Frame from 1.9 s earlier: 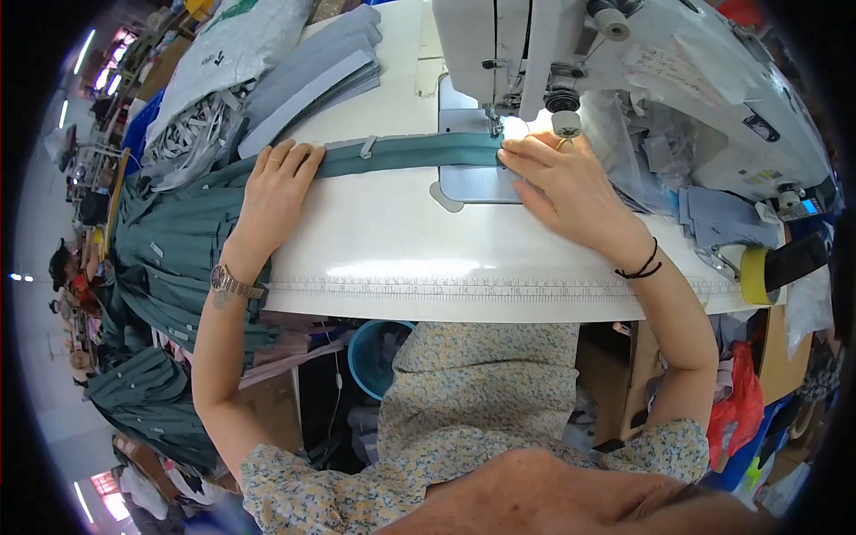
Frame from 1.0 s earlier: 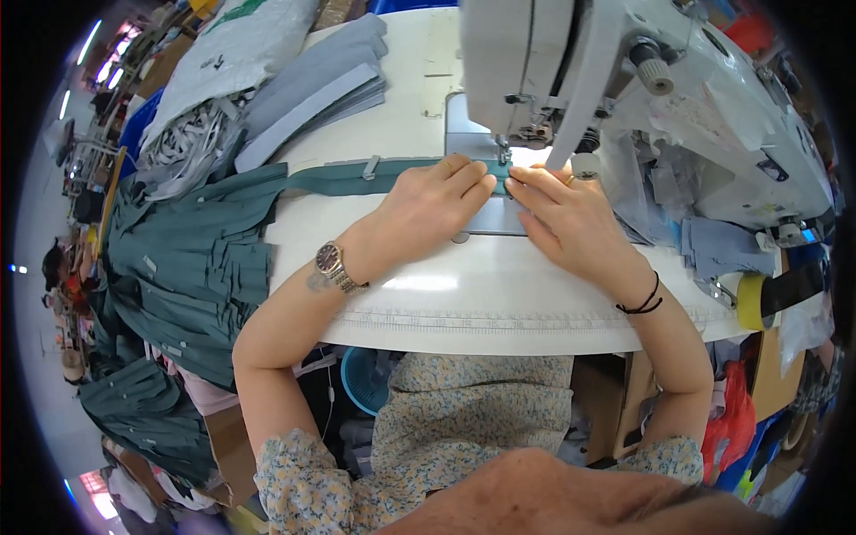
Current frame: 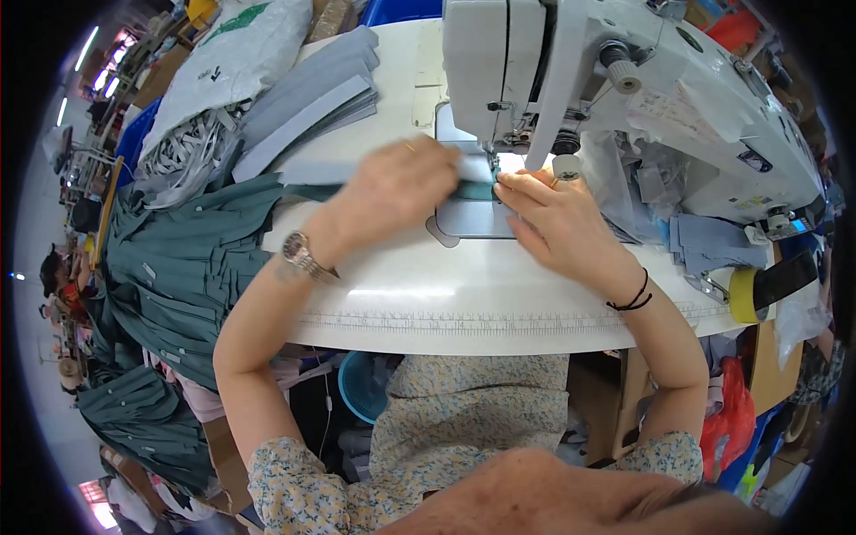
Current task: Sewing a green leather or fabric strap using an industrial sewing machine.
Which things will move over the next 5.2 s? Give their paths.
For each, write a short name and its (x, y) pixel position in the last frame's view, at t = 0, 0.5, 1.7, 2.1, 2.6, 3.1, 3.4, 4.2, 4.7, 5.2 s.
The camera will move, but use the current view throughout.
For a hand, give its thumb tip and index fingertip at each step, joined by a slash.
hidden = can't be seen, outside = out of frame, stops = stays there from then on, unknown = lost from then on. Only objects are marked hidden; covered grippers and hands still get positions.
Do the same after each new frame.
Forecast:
long green fabric strap: (308, 193) (295, 190) (296, 189) (295, 191) (297, 190) (315, 191) (295, 197) (227, 209) (333, 334) (305, 70)
gray fabric strip: (374, 171) (384, 180) (380, 186) (378, 184) (385, 172) (389, 154) (374, 155) (361, 157) (352, 159) (352, 159)
gray fabric strip: hidden hidden hidden hidden hidden hidden hidden hidden (342, 202) (351, 184)
left hand: (438, 181)/(445, 175) (461, 207)/(485, 187) (457, 210)/(487, 181) (454, 210)/(480, 191) (455, 202)/(477, 183) (465, 189)/(473, 158) (461, 184)/(467, 150) (345, 196)/(341, 179) (288, 123)/(296, 110) (245, 76)/(251, 53)
right hand: (518, 221)/(503, 192) (514, 220)/(504, 193) (519, 212)/(509, 197) (519, 217)/(499, 193) (515, 209)/(504, 186) (511, 208)/(504, 174) (511, 210)/(500, 176) (489, 236)/(467, 218) (370, 407)/(354, 399) (358, 224)/(332, 198)

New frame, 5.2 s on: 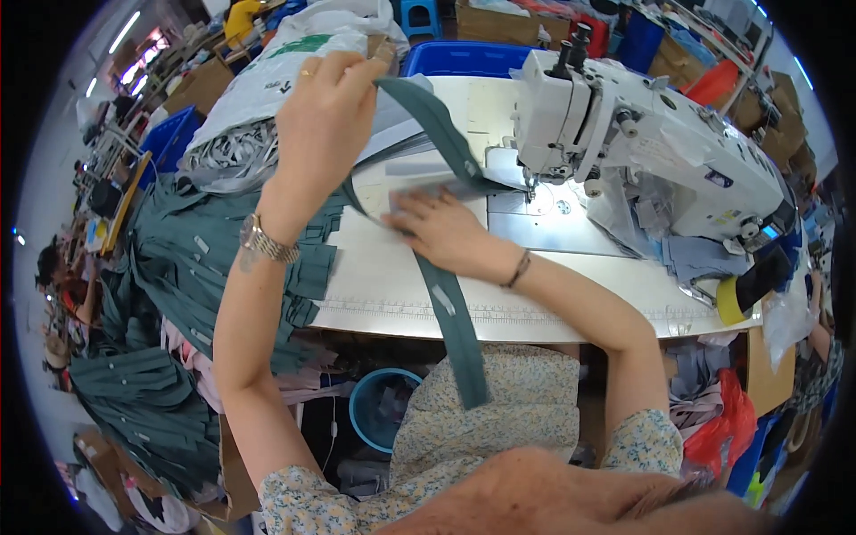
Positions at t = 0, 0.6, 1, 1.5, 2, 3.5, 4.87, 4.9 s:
long green fabric strap: (401, 96) (414, 289) (372, 234) (379, 208) (377, 217) (372, 193) (354, 198) (353, 199)
gray fabric strip: (431, 169) (462, 182) (458, 172) stops
gray fabric strip: (428, 194) (509, 217) (519, 208) (523, 204) (542, 196) hidden hidden hidden
left hand: (368, 84)/(381, 67) (468, 209)/(472, 193) (456, 241)/(456, 239) (475, 251)/(483, 230) (507, 212)/(507, 205) (516, 241)/(524, 213) (512, 243)/(522, 223) (512, 242)/(521, 223)
right hand: (409, 238)/(389, 213) (527, 259)/(502, 229) (519, 264)/(505, 233) (517, 265)/(505, 234) (515, 275)/(501, 241) (535, 247)/(533, 235) (554, 241)/(539, 223) (554, 241)/(538, 223)

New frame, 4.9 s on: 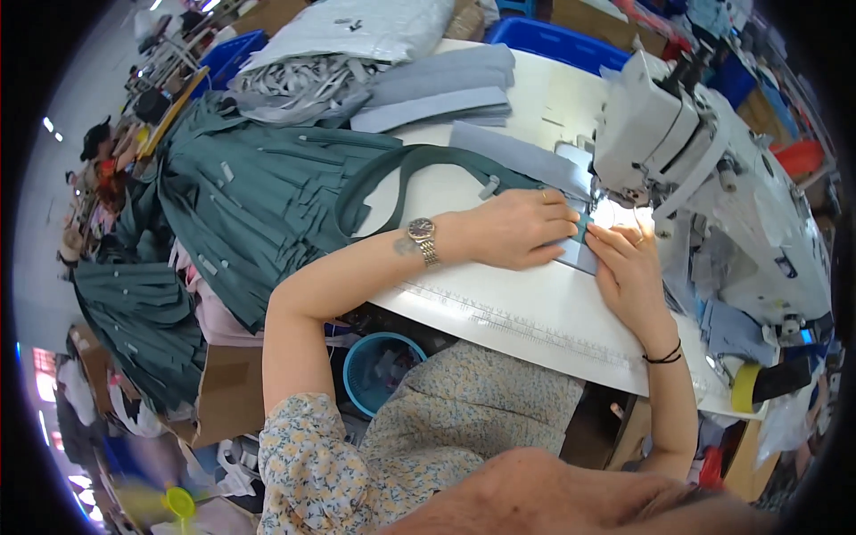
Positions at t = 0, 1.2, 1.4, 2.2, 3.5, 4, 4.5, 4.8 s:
long green fabric strap: (399, 158) (426, 152) (417, 153) (429, 153) stops
thin gray ribbon: hidden hidden (580, 356) (574, 294) (560, 234) (563, 237) (573, 242) (574, 241)
left hand: (557, 250)/(573, 232) (453, 110)/(462, 102) (517, 368)/(523, 361) (539, 359)/(558, 357) (546, 234)/(552, 222) (547, 231)/(552, 225) (556, 233)/(564, 230) (555, 233)/(565, 230)
right hand: (601, 262)/(591, 237) (602, 253)/(593, 235) (591, 252)/(584, 234) (585, 251)/(582, 238) (577, 262)/(581, 236) (581, 250)/(580, 236) stops

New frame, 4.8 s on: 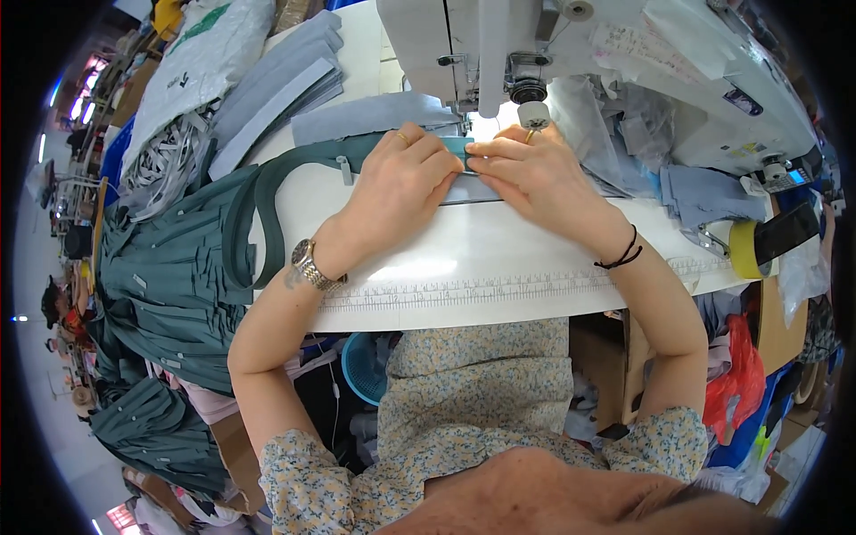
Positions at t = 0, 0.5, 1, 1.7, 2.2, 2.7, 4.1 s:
long green fabric strap: (272, 174) (271, 175) (273, 172) (247, 192) (232, 192) (272, 181) (265, 177)
gray fabric strip: (374, 114) (374, 114) (374, 114) (374, 114) (384, 115) (422, 115) (417, 111)
thin gray ribbon: (469, 173) (460, 156) (466, 152) (376, 170) (373, 169) (422, 151) hidden
left hand: (444, 174)/(453, 166) (428, 171)/(440, 154) (438, 170)/(446, 156) (356, 112)/(361, 89) (332, 129)/(326, 117) (374, 172)/(393, 160) (442, 167)/(459, 154)

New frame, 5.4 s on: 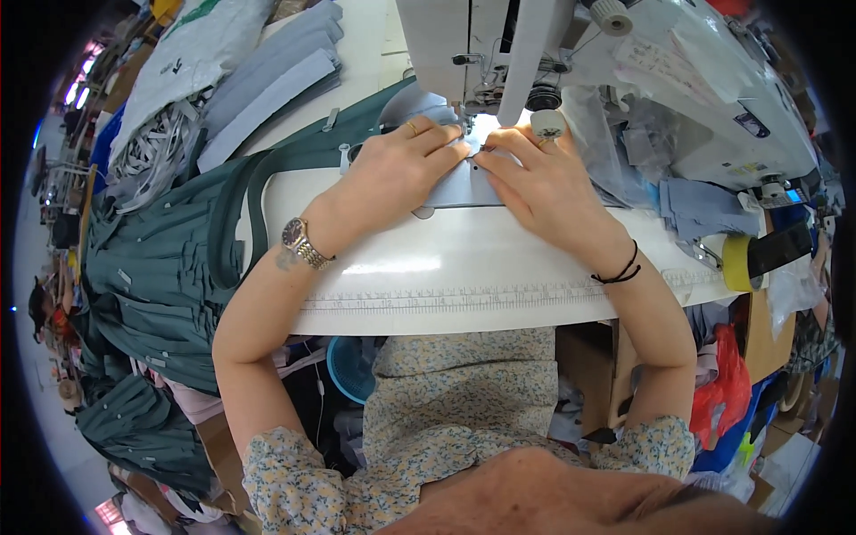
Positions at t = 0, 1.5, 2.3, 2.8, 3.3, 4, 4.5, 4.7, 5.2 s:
long green fabric strap: (263, 166) (240, 180) (267, 237) (265, 215) (270, 202) (270, 197) (275, 216) (252, 227) (274, 190)
gray fabric strip: (415, 104) (386, 93) (531, 227) (493, 210) (492, 203) (458, 185) (496, 189) (445, 163) (428, 147)
thin gray ribbon: hidden hidden (434, 289) (429, 274) (431, 263) (434, 248) (441, 261) (440, 180) (359, 156)
left hand: (440, 161)/(468, 145) (414, 148)/(413, 128) (442, 190)/(445, 166) (440, 181)/(458, 166) (444, 161)/(460, 150) (436, 139)/(450, 126) (456, 180)/(460, 149) (415, 180)/(419, 150) (444, 175)/(454, 155)
right hand: (492, 174)/(483, 159) (495, 175)/(481, 153) (493, 185)/(481, 192) (500, 179)/(486, 167) (497, 165)/(487, 152) (504, 137)/(499, 129) (486, 194)/(470, 170) (488, 175)/(481, 154) (484, 186)/(472, 164)

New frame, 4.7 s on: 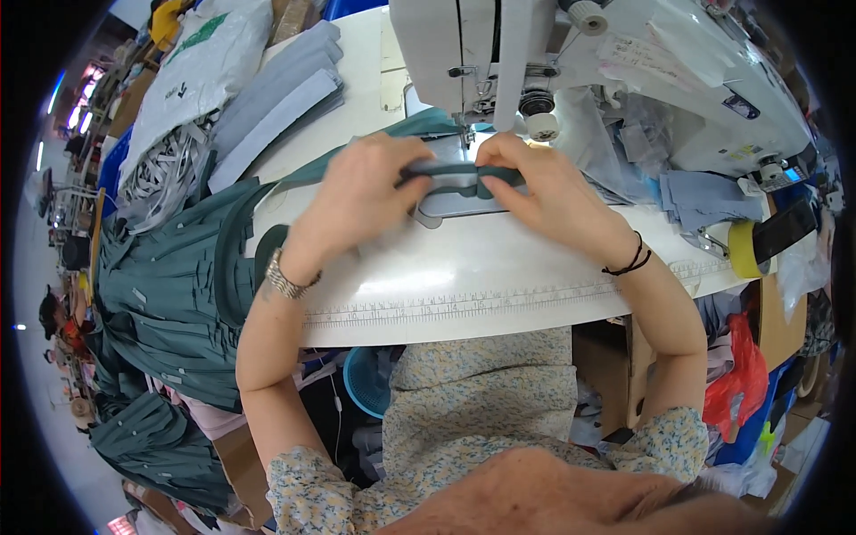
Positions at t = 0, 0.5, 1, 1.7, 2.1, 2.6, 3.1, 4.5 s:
long green fabric strap: (267, 243) (288, 207) (283, 211) (289, 202) (286, 205) (223, 221) (223, 215) (360, 384)
gray fabric strip: (452, 174) (433, 159) (415, 144) (422, 115) (416, 105) (400, 121) (395, 143) (465, 301)
gray fabric strip: hidden hidden hidden hidden hidden (427, 104) (404, 98) (429, 183)
thin gray ribbon: (448, 190) (369, 171) (372, 161) (374, 140) (369, 140) (396, 150) hidden hidden
left hand: (424, 191)/(425, 163) (451, 185)/(459, 165) (460, 194)/(471, 164) (457, 180)/(457, 144) (461, 174)/(454, 131) (429, 207)/(426, 185) (304, 139)/(311, 131) (456, 251)/(466, 220)
right hand: (493, 183)/(486, 162) (490, 193)/(478, 173) (493, 175)/(484, 158) (497, 149)/(492, 137) (509, 149)/(489, 127) (507, 174)/(489, 158) (429, 237)/(412, 222) (495, 313)/(469, 291)

